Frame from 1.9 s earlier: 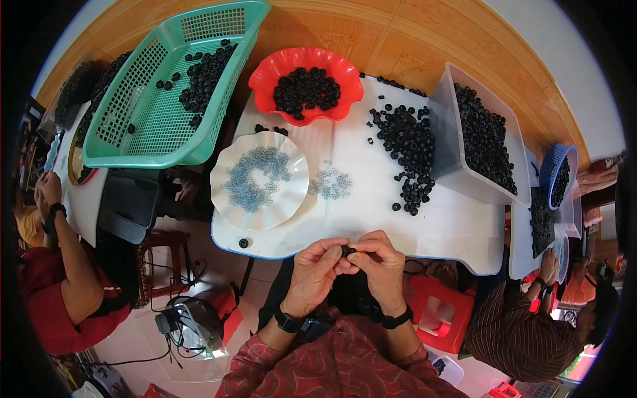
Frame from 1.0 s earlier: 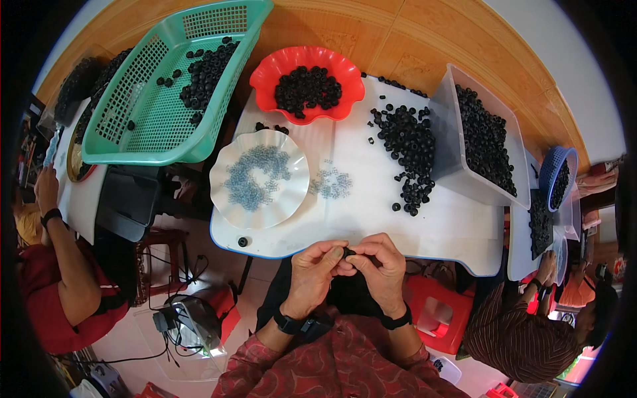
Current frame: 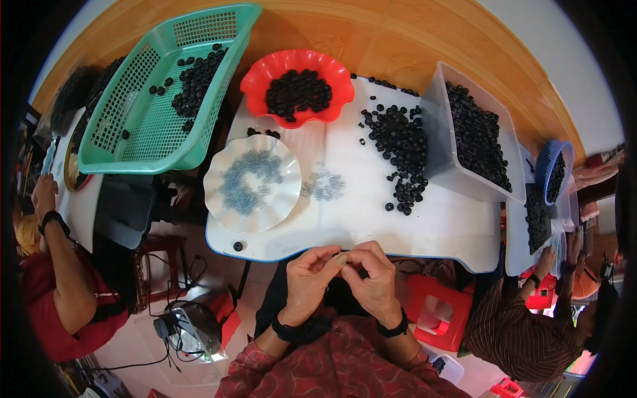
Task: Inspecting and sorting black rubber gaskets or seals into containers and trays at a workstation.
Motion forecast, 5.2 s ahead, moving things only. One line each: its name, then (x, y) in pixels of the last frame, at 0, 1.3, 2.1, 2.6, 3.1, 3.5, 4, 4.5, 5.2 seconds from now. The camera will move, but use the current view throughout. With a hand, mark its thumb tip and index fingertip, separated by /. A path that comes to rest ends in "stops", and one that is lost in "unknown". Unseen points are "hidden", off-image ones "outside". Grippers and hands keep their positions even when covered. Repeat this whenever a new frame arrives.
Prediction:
black round cap: hidden (329, 249) (297, 123) hidden hidden hidden hidden hidden hidden
black round cap: (389, 207) (389, 207) (389, 207) (389, 207) (389, 207) (389, 207) (389, 207) (367, 219) (331, 237)
small black plug insert: hidden hidden hidden hidden hidden (381, 181) (363, 199) hidden hidden
left hand: (339, 259)/(338, 248) (317, 245)/(335, 236) (289, 114)/(302, 120) (325, 176)/(331, 172) (381, 180)/(379, 173) (380, 183)/(377, 177) (365, 207)/(360, 197) (384, 216)/(386, 205) (325, 239)/(330, 228)
right hand: (345, 263)/(348, 256) (359, 241)/(348, 229) (358, 255)/(354, 245) (394, 229)/(396, 222) (392, 230)/(394, 223) (389, 229)/(392, 222) (391, 222)/(394, 212) (393, 226)/(394, 211) (352, 209)/(351, 198)

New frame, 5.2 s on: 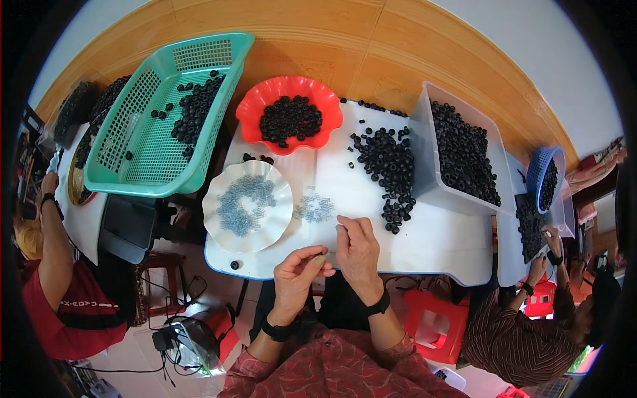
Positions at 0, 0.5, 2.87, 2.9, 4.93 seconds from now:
left hand: (318, 258)/(322, 248) (310, 258)/(316, 248) stops
right hand: (343, 230)/(342, 219) (334, 223)/(336, 216) (333, 227)/(336, 222) (333, 227)/(335, 221) (327, 265)/(329, 262)

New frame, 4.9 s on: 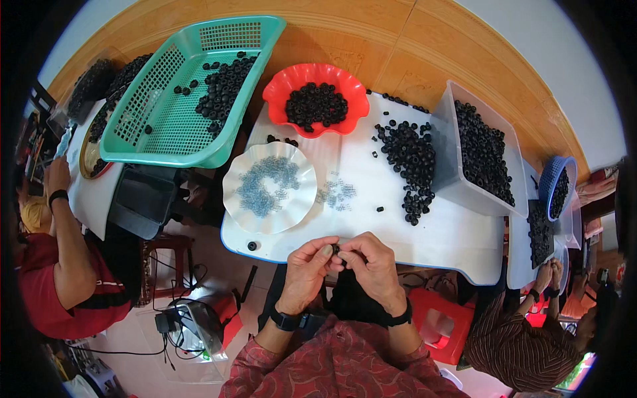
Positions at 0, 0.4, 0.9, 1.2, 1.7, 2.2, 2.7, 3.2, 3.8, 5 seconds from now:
small black plug insert: (380, 209) (380, 209) (380, 209) (380, 209) (377, 209) (356, 235) (346, 243) (346, 246) (342, 249) (342, 252)
right hand: (346, 252)/(348, 248) (343, 258)/(347, 255) (346, 253)/(347, 252) (363, 233)/(366, 231) (376, 210)/(382, 209) (360, 238)/(358, 229) (352, 245)/(349, 235) (350, 251)/(349, 242) (347, 254)/(345, 245) (348, 255)/(349, 247)

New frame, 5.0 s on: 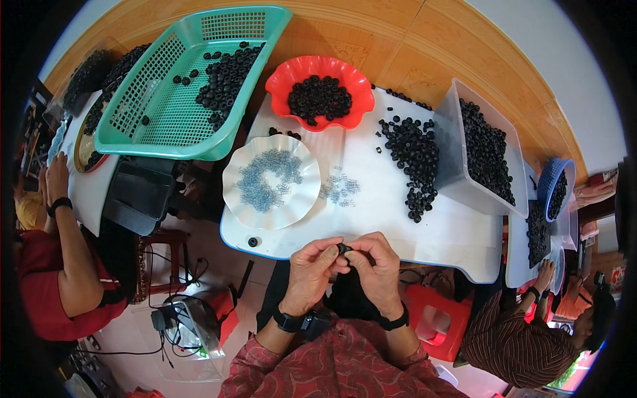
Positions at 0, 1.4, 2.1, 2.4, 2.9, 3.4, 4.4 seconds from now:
black round cap: (341, 249) hidden (344, 254) (334, 260) (332, 275) (325, 179) hidden
left hand: (332, 249)/(340, 239) (343, 254)/(342, 244) (333, 254)/(339, 243) (327, 260)/(338, 250) (319, 271)/(339, 261) (315, 165)/(327, 171) (340, 232)/(341, 231)
right hand: (351, 251)/(353, 244) (347, 258)/(350, 253) (356, 257)/(358, 247) (346, 266)/(349, 248) (357, 280)/(349, 261) (366, 273)/(355, 266) (405, 236)/(411, 228)

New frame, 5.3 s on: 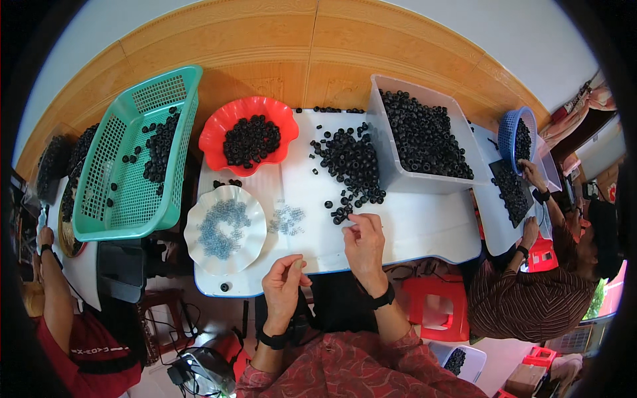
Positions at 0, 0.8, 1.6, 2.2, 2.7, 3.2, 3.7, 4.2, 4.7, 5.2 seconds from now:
black round cap: (328, 204) (333, 229) (295, 263) (289, 264) (291, 266) (298, 269) (301, 270) (296, 266) (296, 267) (303, 268)
small black plug insert: hidden hidden (330, 221) (330, 221) (330, 221) (330, 221) (330, 221) (330, 221) (331, 226) (301, 261)
left hand: (299, 263)/(302, 257) (302, 265)/(303, 259) (289, 263)/(294, 254) (281, 268)/(288, 254) (284, 267)/(290, 256) (293, 271)/(297, 260) (295, 270)/(305, 262) (288, 267)/(297, 258) (288, 267)/(297, 259) (295, 269)/(304, 256)
right hand: (350, 229)/(354, 212) (334, 236)/(340, 226) (315, 248)/(312, 241) (313, 232)/(313, 229) (312, 265)/(312, 263) (310, 272)/(311, 267) (309, 269)/(314, 268) (346, 225)/(348, 220) (339, 228)/(343, 224) (316, 262)/(318, 257)

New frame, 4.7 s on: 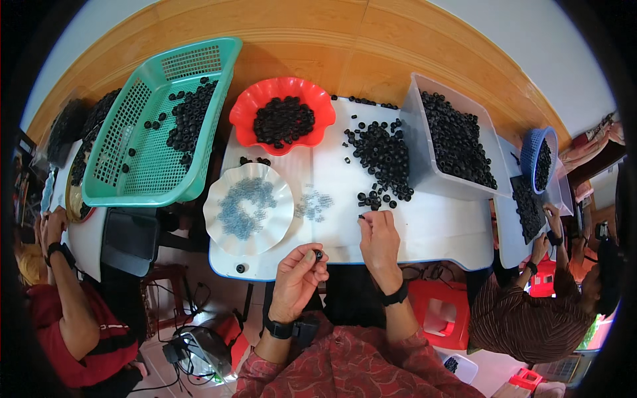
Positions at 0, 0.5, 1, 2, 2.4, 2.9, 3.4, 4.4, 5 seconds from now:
small black plug insert: (361, 217) (332, 249) (329, 248) (322, 254) (320, 254) (322, 255) (323, 258) hidden hidden
left hand: (310, 254)/(320, 247) (316, 257)/(327, 245) (315, 257)/(326, 245) (310, 254)/(322, 245) (313, 253)/(323, 244) (314, 256)/(323, 245) (317, 258)/(324, 248) (325, 263)/(327, 254) (319, 265)/(326, 252)
right hand: (363, 220)/(367, 217) (339, 252)/(341, 247) (335, 251)/(335, 243) (332, 257)/(329, 249) (331, 258)/(328, 248) (332, 258)/(329, 249) (333, 261)/(330, 252) (334, 268)/(333, 261) (319, 275)/(327, 250)

